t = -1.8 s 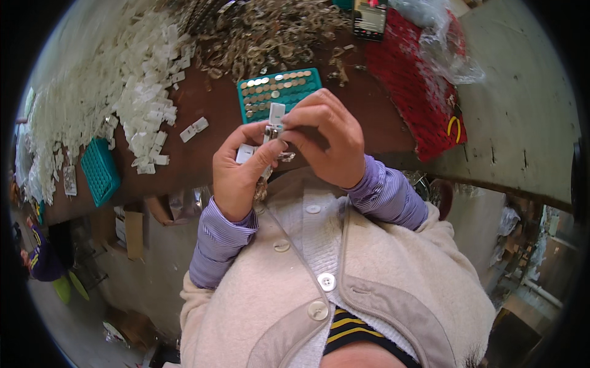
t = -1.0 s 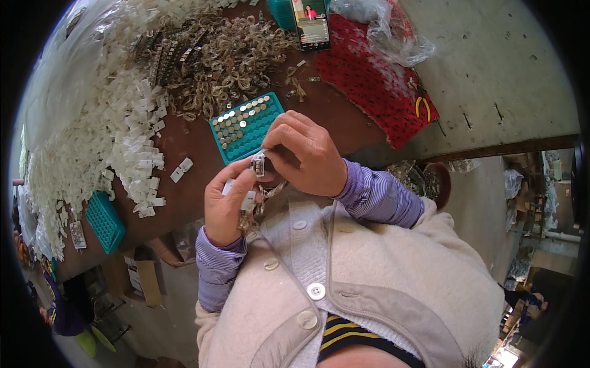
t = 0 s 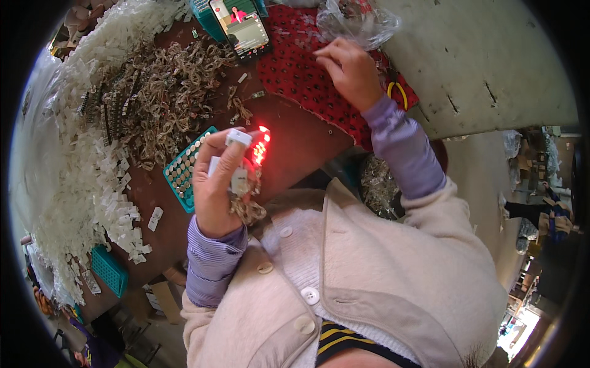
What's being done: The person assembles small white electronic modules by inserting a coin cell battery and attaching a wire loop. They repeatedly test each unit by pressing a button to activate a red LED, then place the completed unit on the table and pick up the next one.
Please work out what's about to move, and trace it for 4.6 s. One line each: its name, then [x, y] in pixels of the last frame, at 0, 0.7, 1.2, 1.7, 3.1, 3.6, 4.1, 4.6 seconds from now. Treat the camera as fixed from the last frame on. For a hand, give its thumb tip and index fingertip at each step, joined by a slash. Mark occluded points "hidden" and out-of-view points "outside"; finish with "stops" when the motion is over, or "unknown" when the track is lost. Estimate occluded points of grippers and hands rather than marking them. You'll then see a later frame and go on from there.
bunch of white LED modules with wires: [238, 171] [268, 186] [242, 213] [224, 234] [172, 274] [156, 273] [149, 207] [148, 215]
white hinged module casing: [155, 218] [155, 218] [155, 218] [155, 218] [155, 218] [154, 220] [155, 179] [155, 179]
coiled LED wire with circuit board: [238, 108] [238, 108] [238, 108] [238, 108] [238, 108] [238, 108] [238, 108] [252, 112]
left hand: [233, 142]/[239, 131] [266, 157]/[274, 140] [241, 162]/[252, 145] [247, 191]/[250, 186] [178, 234]/[179, 227] [152, 248]/[151, 237] [163, 188]/[151, 188] [156, 194]/[139, 186]
right hand: [316, 61]/[317, 56] [330, 81]/[330, 81] [282, 161]/[281, 152] [258, 188]/[263, 188] [279, 100]/[266, 84] [179, 226]/[178, 223] [199, 192]/[191, 189] [256, 107]/[264, 101]

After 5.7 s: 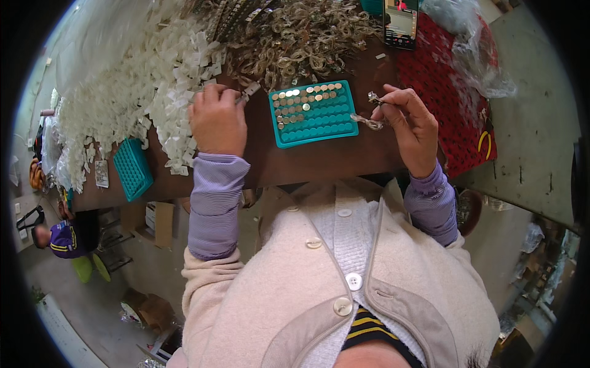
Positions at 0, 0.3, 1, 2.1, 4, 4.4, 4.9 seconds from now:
white hinged module casing: [247, 93] [249, 77] [254, 113] [266, 132] [269, 135] [295, 142] [299, 151]
coiled LED wire with circuit board: [369, 118] [341, 153] [264, 157] hidden [281, 163] [305, 173] [303, 181]
left hand: [241, 101]/[234, 93] [238, 87]/[235, 85] [242, 129]/[249, 115] [271, 141]/[271, 126] [270, 149]/[273, 137] [299, 162]/[296, 141] [291, 156]/[299, 145]
right hand: [385, 105]/[382, 101] [331, 126]/[323, 125] [272, 135]/[273, 134] [306, 143]/[309, 142] [294, 125]/[291, 120] [305, 154]/[305, 149] [308, 142]/[309, 132]

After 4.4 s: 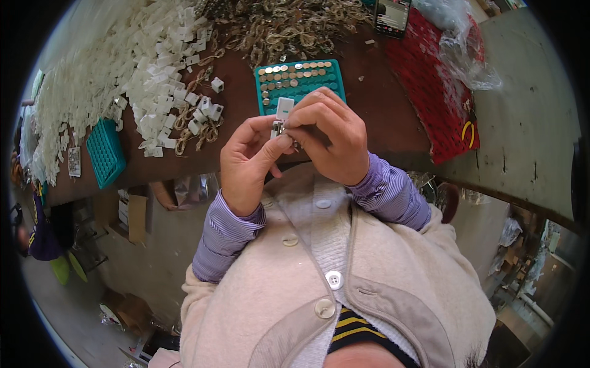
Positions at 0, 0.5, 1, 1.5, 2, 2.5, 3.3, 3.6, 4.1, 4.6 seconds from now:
white hinged module casing: [281, 117] [285, 128] [333, 120] [397, 92] [402, 100] [393, 107] [402, 112] [383, 100] [358, 94] [373, 116]
coiled LED wire with circuit board: [295, 145] [292, 154] [330, 143] [400, 103] [409, 121] [400, 130] [410, 121] [393, 115] [371, 104] [381, 98]
left hand: [285, 138]/[281, 118] [276, 134]/[283, 123] [325, 122]/[325, 117] [390, 90]/[393, 84] [391, 96]/[397, 91] [382, 99]/[390, 101] [393, 117]/[401, 93] [368, 98]/[368, 87] [356, 96]/[352, 78] [281, 75]/[277, 64]
right hand: [291, 129]/[293, 122] [295, 118]/[298, 106] [341, 132]/[355, 129] [433, 66]/[433, 63] [416, 99]/[422, 98] [404, 111]/[412, 111] [397, 119]/[405, 108] [399, 115]/[405, 108] [374, 107]/[383, 103] [386, 101]/[388, 98]

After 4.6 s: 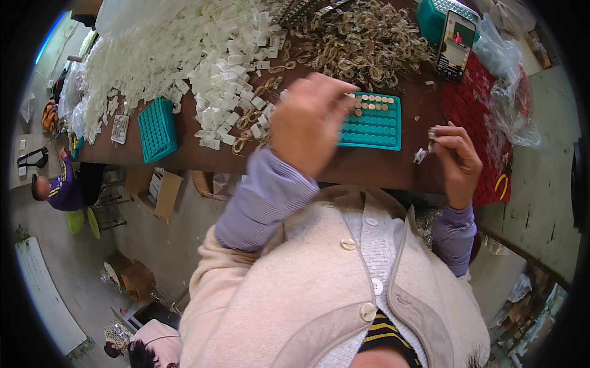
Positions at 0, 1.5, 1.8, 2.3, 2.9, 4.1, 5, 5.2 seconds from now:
white hinged module casing: [420, 155] [361, 112] [367, 124] [365, 124] [348, 136] [343, 131] [316, 130] [335, 133]
coiled LED wire with circuit board: [431, 140] [369, 159] [375, 171] [395, 156] [346, 167] [349, 156] [331, 167] [347, 174]
left hand: [348, 103]/[346, 92] [363, 132]/[357, 116] [365, 141]/[360, 124] [368, 136]/[363, 128] [341, 152]/[341, 143] [338, 149]/[337, 129] [318, 145]/[320, 134] [336, 152]/[335, 136]
right hand: [434, 144]/[437, 141] [378, 133]/[380, 136] [379, 150]/[381, 145] [385, 141]/[392, 141] [357, 157]/[362, 159] [355, 150]/[357, 143] [338, 131]/[338, 125] [354, 136]/[356, 127]

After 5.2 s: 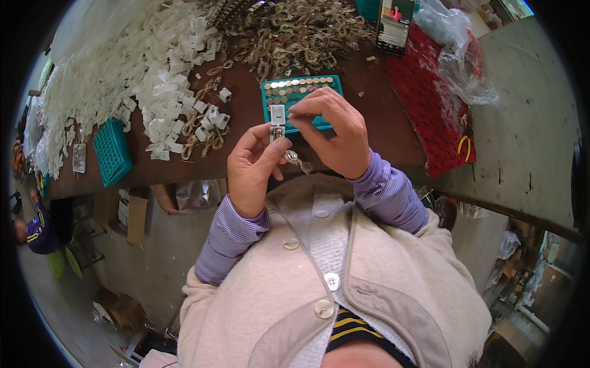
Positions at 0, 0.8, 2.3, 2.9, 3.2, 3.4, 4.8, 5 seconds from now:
white hinged module casing: [277, 122] [300, 122] [385, 96] [374, 125] [371, 135] [359, 134] [397, 124] [386, 131]
coiled LED wire with circuit board: [297, 161] [302, 170] [391, 137] [354, 158] [346, 160] [335, 160] [374, 146] [361, 155]
left hand: [281, 141]/[279, 126] [296, 135]/[303, 129] [372, 84]/[389, 89] [366, 115]/[380, 115] [363, 124]/[379, 129] [352, 123]/[368, 127] [395, 133]/[401, 113] [381, 138]/[385, 119]
right hand: [295, 121]/[295, 111] [312, 122]/[308, 111] [425, 74]/[425, 72] [432, 95]/[421, 86] [428, 67]/[422, 59] [411, 41]/[402, 31] [417, 95]/[421, 94] [393, 134]/[397, 130]

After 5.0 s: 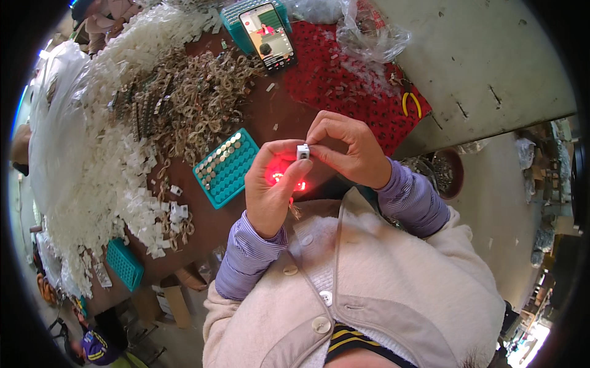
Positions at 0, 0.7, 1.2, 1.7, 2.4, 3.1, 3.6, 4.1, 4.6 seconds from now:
white hinged module casing: [302, 153] [281, 175] [219, 200] hidden hidden hidden hidden hidden hidden
coiled LED wire with circuit board: [291, 188] [270, 222] [222, 226] hidden hidden hidden hidden hidden hidden
coiled LED wire with circuit board: hidden hidden hidden [306, 111] hidden hidden [258, 241] [249, 254] [303, 187]
left hand: [300, 162]/[297, 142] [277, 179]/[280, 171] [207, 175]/[227, 194] [293, 163]/[294, 144] [256, 259]/[258, 254] [241, 234]/[242, 230] [255, 249]/[248, 235] [255, 260]/[243, 252] [252, 220]/[248, 201]
right hand: [310, 151]/[312, 146] [287, 177]/[290, 172] [257, 111]/[258, 103] [315, 121]/[317, 121] [300, 233]/[299, 228] [260, 193]/[255, 183] [265, 236]/[263, 235] [258, 249]/[250, 244] [311, 178]/[317, 173]

